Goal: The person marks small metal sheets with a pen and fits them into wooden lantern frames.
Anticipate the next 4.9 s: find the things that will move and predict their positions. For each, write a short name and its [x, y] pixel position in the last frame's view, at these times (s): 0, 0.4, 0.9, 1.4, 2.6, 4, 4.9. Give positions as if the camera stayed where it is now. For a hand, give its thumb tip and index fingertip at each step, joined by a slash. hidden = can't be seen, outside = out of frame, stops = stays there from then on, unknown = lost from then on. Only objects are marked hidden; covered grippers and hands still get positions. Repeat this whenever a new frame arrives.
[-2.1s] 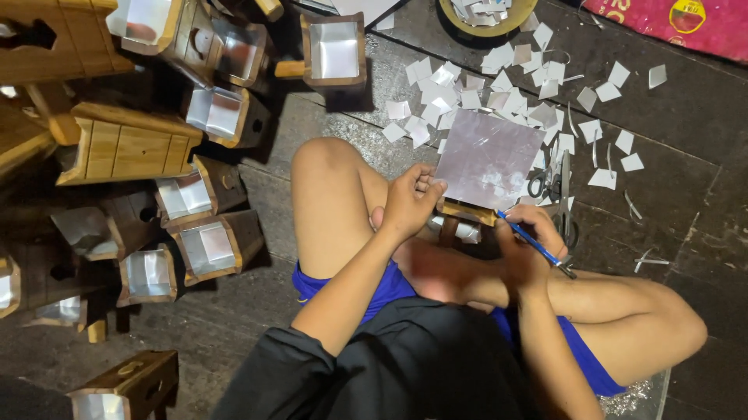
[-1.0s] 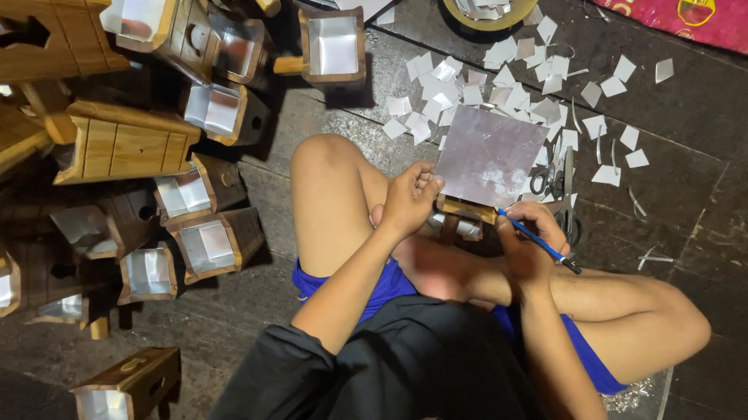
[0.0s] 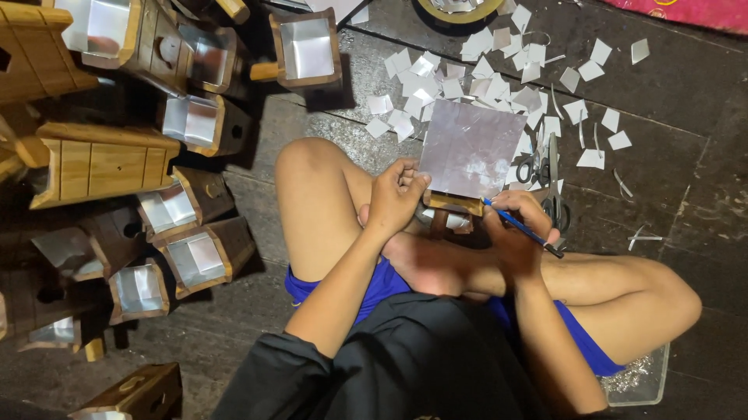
blue pen: [522, 229] [520, 228] [520, 228] [519, 226] [522, 224] [473, 213] [471, 212]
right hand: [488, 206]/[493, 209] [487, 206]/[492, 209] [487, 207]/[491, 209] [485, 205]/[489, 208] [488, 209]/[491, 209] [438, 195]/[443, 200] [435, 194]/[441, 197]

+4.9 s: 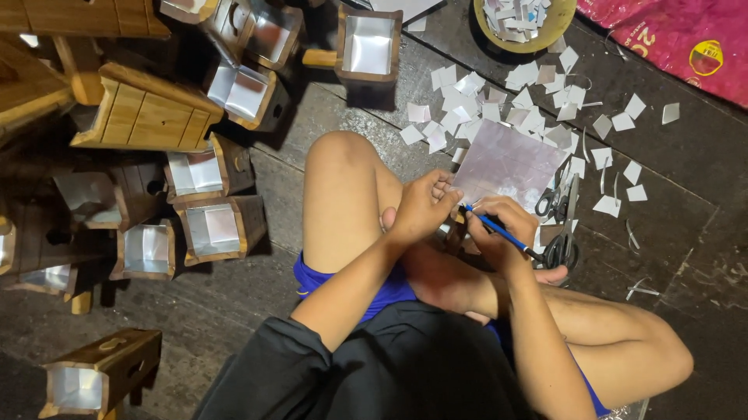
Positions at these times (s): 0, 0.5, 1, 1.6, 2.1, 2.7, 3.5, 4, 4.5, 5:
square metal sheet: [506, 168] [506, 168] [507, 167] [505, 167] [501, 172] [536, 181] [570, 219] [539, 227] [483, 252] [476, 254]
blue pen: [504, 233] [503, 234] [504, 231] [534, 232] [554, 240] [595, 260] [663, 282] [633, 280] [586, 273] [571, 268]
wooden lantern frame with handle: [456, 228] [456, 228] [456, 228] [456, 228] [470, 221] [471, 204] [503, 208] [495, 213] [517, 207] [517, 207]
left hand: [457, 191]/[454, 182] [454, 191]/[455, 182] [455, 192]/[455, 182] [456, 192]/[454, 182] [457, 193]/[451, 182] [495, 179]/[498, 155] [470, 236]/[507, 169] [467, 250]/[510, 183] [467, 201]/[471, 186] [468, 211]/[455, 193]
right hand: [470, 209]/[477, 214] [469, 210]/[477, 213] [469, 210]/[477, 213] [493, 208]/[503, 210] [508, 221]/[513, 225] [556, 228]/[557, 226] [614, 242]/[620, 240] [585, 243]/[590, 244] [534, 249]/[538, 246] [521, 250]/[528, 229]

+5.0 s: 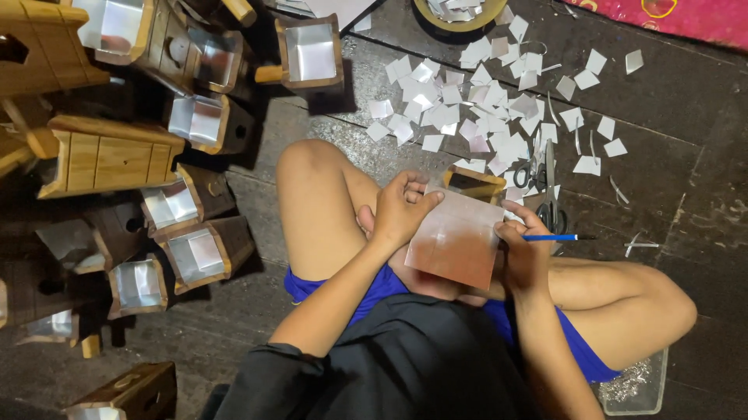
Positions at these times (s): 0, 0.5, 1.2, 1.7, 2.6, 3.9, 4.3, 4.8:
blue pen: [553, 238] [552, 238] [566, 245] [535, 239] [539, 243] [535, 235] stops
left hand: [439, 197]/[427, 181] [436, 201]/[427, 184] [435, 203]/[431, 187] [439, 204]/[434, 186] [437, 198]/[433, 195] stops
right hand: [500, 227]/[505, 205] [499, 230]/[504, 204] [528, 209]/[541, 211] [495, 217]/[502, 219] [502, 218]/[508, 220] [498, 216]/[503, 216] stops

